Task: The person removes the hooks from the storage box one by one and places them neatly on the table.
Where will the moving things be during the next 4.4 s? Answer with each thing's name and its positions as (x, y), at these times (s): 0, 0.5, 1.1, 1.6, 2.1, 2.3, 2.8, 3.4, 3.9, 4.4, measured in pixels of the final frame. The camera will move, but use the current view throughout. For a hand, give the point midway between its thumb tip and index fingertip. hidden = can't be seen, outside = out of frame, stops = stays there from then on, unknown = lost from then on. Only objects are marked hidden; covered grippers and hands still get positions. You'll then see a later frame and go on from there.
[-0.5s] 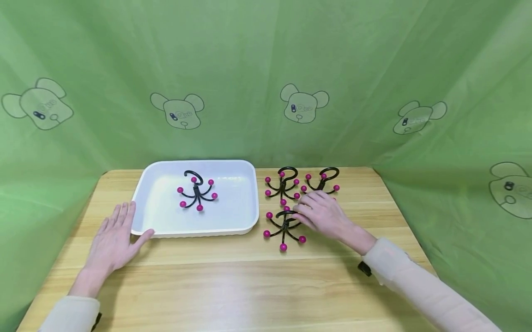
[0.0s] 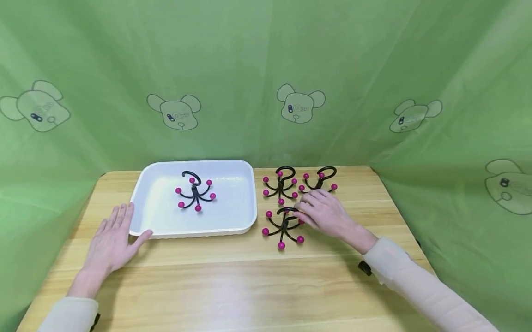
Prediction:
right hand: (307, 210) (289, 204) (247, 198) (218, 189) (200, 180) (199, 177) (202, 173) (207, 175) (207, 175) (211, 177)

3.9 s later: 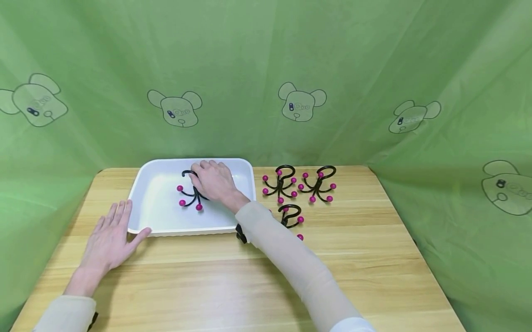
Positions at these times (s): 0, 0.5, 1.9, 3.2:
black multi-prong hook with pink ball tips: (196, 190) (200, 191) (216, 191) (268, 178)
right hand: (207, 173) (211, 175) (229, 174) (286, 155)

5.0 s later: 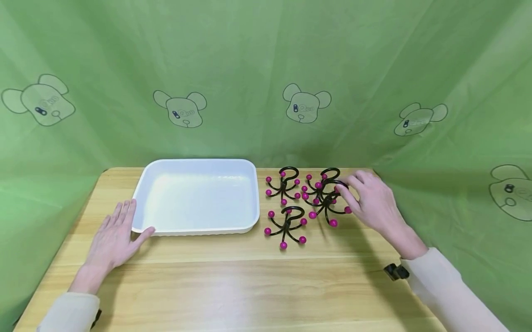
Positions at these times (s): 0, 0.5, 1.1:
black multi-prong hook with pink ball tips: (327, 201) (331, 215) (333, 225)
right hand: (352, 185) (353, 200) (355, 209)

